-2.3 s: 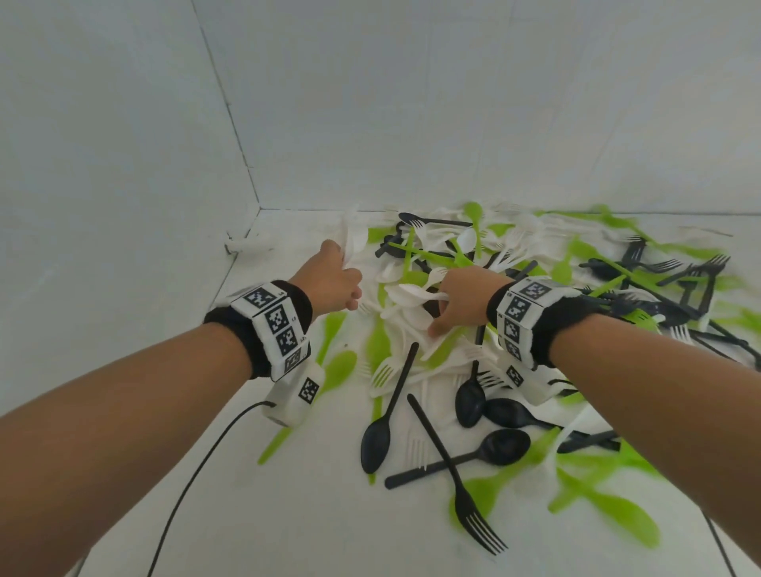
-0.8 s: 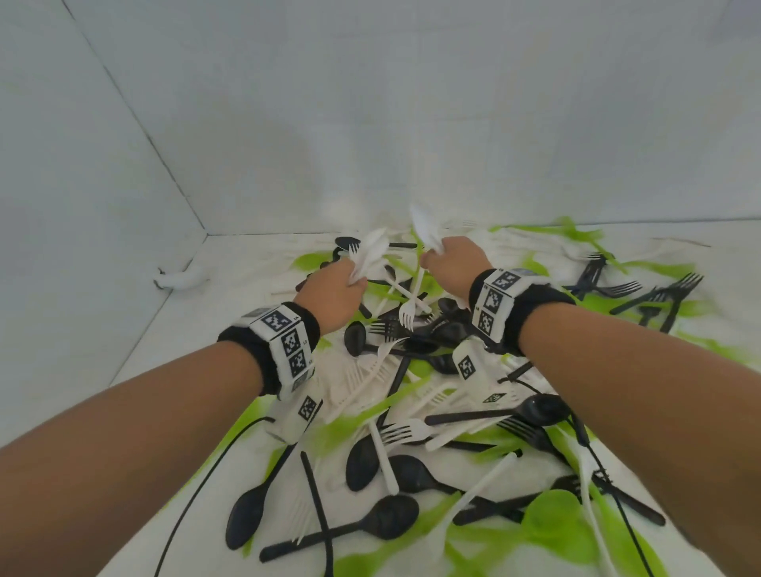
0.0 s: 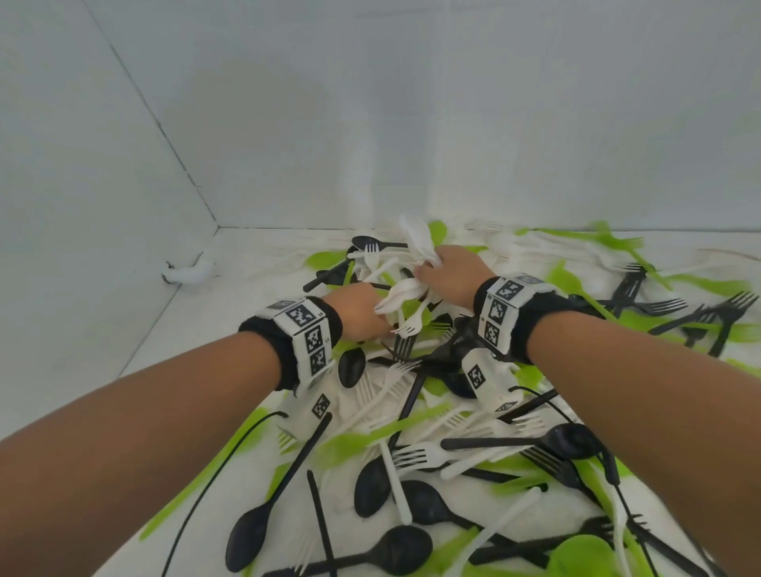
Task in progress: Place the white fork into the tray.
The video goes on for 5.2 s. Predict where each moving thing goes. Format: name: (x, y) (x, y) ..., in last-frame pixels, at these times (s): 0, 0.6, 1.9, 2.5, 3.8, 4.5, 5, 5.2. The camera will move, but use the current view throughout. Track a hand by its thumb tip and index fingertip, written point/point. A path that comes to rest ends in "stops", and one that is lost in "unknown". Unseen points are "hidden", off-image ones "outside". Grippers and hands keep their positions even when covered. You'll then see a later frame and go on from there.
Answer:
bunch of white plastic cutlery: (420, 243) (430, 251) (334, 283) (357, 281) (380, 248) (408, 237) (401, 237) (408, 246)
small bunch of white plastic spoons: (398, 296) (397, 275) (253, 317) (280, 295) (315, 321) (325, 262) (276, 291) (303, 292)
left hand: (389, 322)/(370, 329) (397, 308)/(381, 314) (271, 349)/(280, 357) (306, 314)/(320, 307) (292, 337)/(287, 346) (330, 289)/(322, 297) (280, 322)/(285, 298) (331, 326)/(343, 322)
right hand: (416, 265)/(428, 278) (422, 276)/(436, 293) (347, 303)/(350, 289) (364, 307)/(375, 303) (366, 257)/(381, 273) (389, 251)/(393, 267) (381, 257)/(378, 263) (382, 265)/(381, 269)

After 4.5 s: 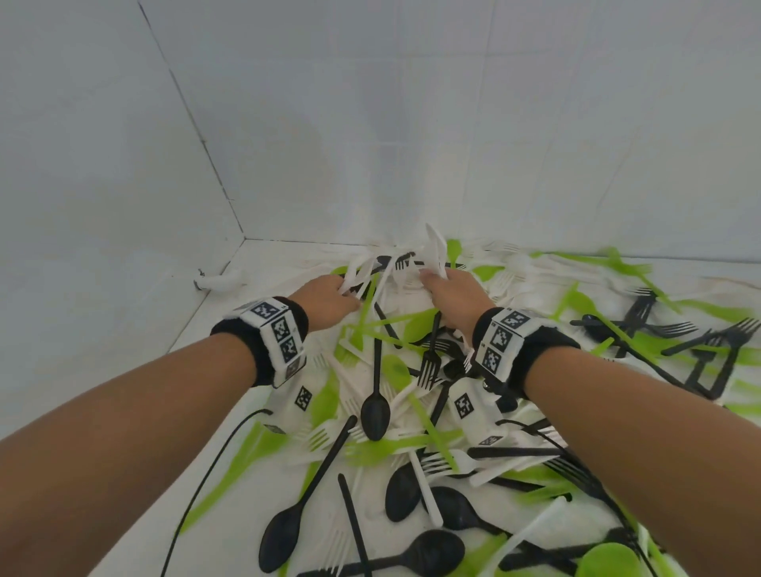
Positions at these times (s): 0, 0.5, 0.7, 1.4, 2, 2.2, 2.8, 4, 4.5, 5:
bunch of white plastic cutlery: (436, 255) (432, 254) (441, 263) (605, 350) (692, 392) (685, 411) (650, 401) (634, 389) (608, 391) (601, 394)
small bunch of white plastic spoons: (357, 275) (318, 300) (348, 301) (538, 326) (648, 371) (655, 389) hidden hidden hidden hidden
left hand: (360, 301)/(352, 308) (320, 329)/(326, 307) (372, 334)/(383, 331) (533, 364)/(534, 362) (673, 399)/(671, 404) (681, 419)/(685, 432) (617, 339)/(635, 349) (669, 357)/(620, 350) (615, 374)/(615, 343) (616, 345)/(604, 339)
right hand: (419, 267)/(420, 283) (413, 272)/(408, 278) (416, 279)/(414, 283) (602, 329)/(591, 344) (694, 361)/(669, 375) (686, 367)/(658, 374) (652, 358)/(634, 373) (646, 396)/(634, 363) (638, 379)/(613, 353) (613, 377)/(595, 325)

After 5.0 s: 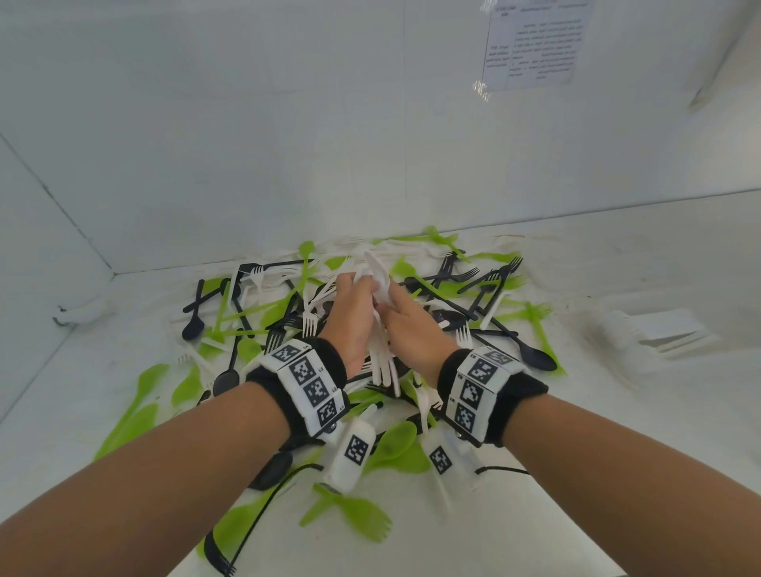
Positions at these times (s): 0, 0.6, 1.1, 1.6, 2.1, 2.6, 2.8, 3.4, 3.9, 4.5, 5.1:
bunch of white plastic cutlery: (378, 319) (370, 317) (367, 323) (353, 283) (469, 283) (642, 299) (662, 314) (662, 306) (666, 346) (658, 347) (655, 347)
left hand: (376, 281)/(377, 281) (364, 290)/(368, 277) (361, 276)/(357, 272) (345, 278)/(356, 265) (449, 290)/(457, 273) (649, 321)/(619, 283) (669, 360)/(618, 289) (633, 337)/(608, 297) (620, 333)/(609, 301) (644, 338)/(618, 300) (638, 351)/(615, 302)
right hand: (376, 303)/(367, 272) (396, 286)/(390, 266) (362, 299)/(347, 284) (378, 304)/(382, 317) (502, 295)/(490, 282) (652, 303)/(634, 294) (679, 313)/(663, 305) (682, 309)/(665, 294) (702, 344)/(680, 336) (677, 349)/(680, 339) (671, 352)/(676, 319)

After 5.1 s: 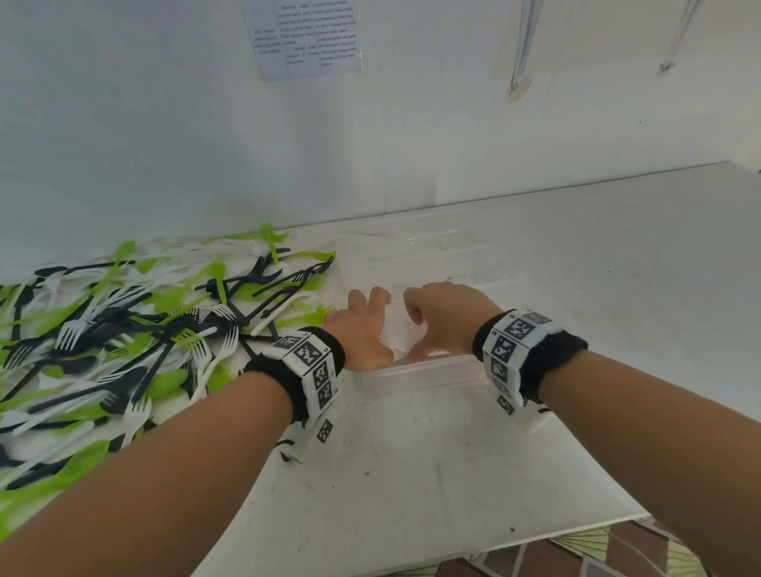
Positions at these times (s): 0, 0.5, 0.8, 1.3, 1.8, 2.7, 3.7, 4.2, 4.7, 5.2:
bunch of white plastic cutlery: (401, 352) (425, 356) (427, 356) (422, 358) hidden hidden hidden hidden hidden hidden
handful of white plastic spoons: hidden hidden hidden hidden hidden hidden (227, 252) (140, 218) (47, 285) (13, 335)
left hand: (389, 356)/(385, 304) (393, 355)/(385, 302) (395, 356)/(384, 302) (398, 361)/(381, 287) (259, 320)/(243, 298) (200, 285)/(202, 274) (233, 263)/(218, 265) (146, 226)/(142, 230) (46, 296)/(42, 303) outside
right hand: (410, 358)/(420, 323) (462, 348)/(477, 335) (461, 345)/(477, 335) (451, 345)/(460, 325) (272, 303)/(286, 267) (245, 283)/(262, 276) (278, 266)/(261, 268) (192, 260)/(201, 263) (79, 212)/(100, 225) (131, 290)/(141, 289)

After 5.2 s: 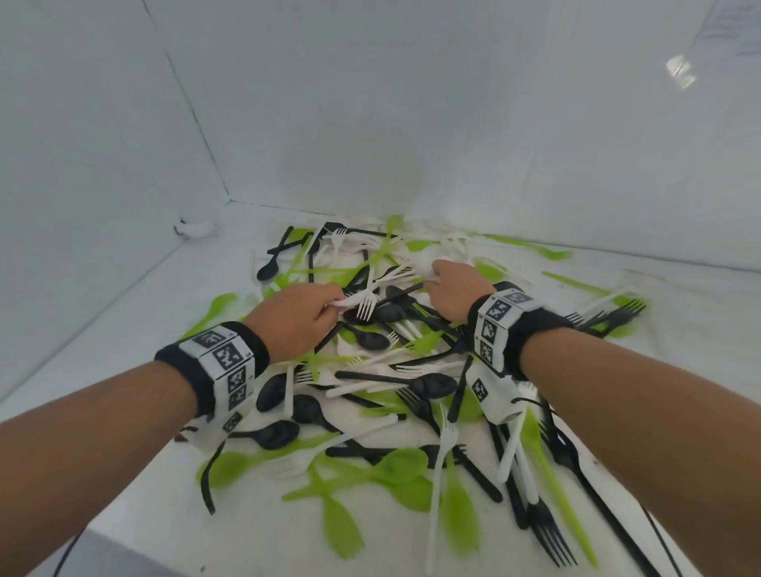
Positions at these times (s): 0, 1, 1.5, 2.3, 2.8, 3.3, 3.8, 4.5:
handful of white plastic spoons: (350, 301) (358, 246) (372, 242) (400, 233) (330, 238) (332, 272) (400, 352) (385, 342)
handful of white plastic utensils: (426, 269) (425, 238) (443, 234) (441, 233) (393, 262) (387, 267) (422, 247) (426, 236)
left hand: (336, 303)/(330, 317) (355, 252)/(343, 263) (364, 251)/(357, 260) (399, 244)/(387, 250) (320, 255)/(320, 255) (323, 287)/(318, 291) (383, 350)/(388, 351) (366, 346)/(383, 334)
right hand: (432, 280)/(433, 279) (422, 242)/(428, 239) (448, 252)/(467, 242) (439, 247)/(446, 263) (413, 276)/(414, 271) (412, 268)/(411, 270) (425, 263)/(424, 275) (418, 251)/(422, 250)

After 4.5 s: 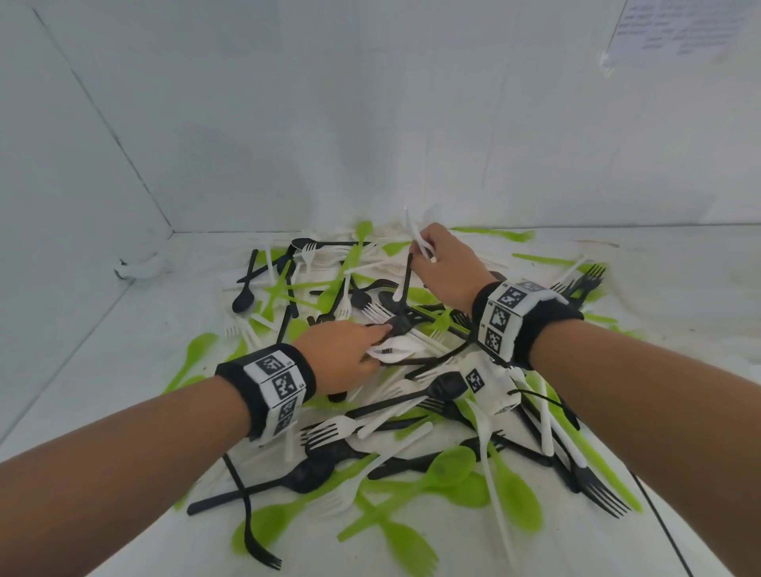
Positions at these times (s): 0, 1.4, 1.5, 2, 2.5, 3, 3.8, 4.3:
handful of white plastic spoons: (394, 350) (302, 316) (324, 335) (278, 284) (252, 244) (256, 263) (248, 254) (246, 230)
handful of white plastic utensils: (419, 237) (347, 252) (346, 259) (345, 254) (302, 243) (308, 245) (326, 225) (326, 220)
left hand: (377, 357)/(388, 341) (299, 323)/(290, 334) (313, 349)/(316, 355) (283, 291)/(271, 299) (279, 261)/(281, 271) (278, 277)/(271, 286) (237, 269)/(230, 265) (232, 239)/(231, 243)
right hand: (413, 252)/(416, 251) (345, 268)/(358, 250) (343, 274)/(351, 266) (349, 266)/(356, 282) (284, 268)/(309, 284) (296, 256)/(317, 274) (327, 237)/(334, 247) (327, 232)/(333, 246)

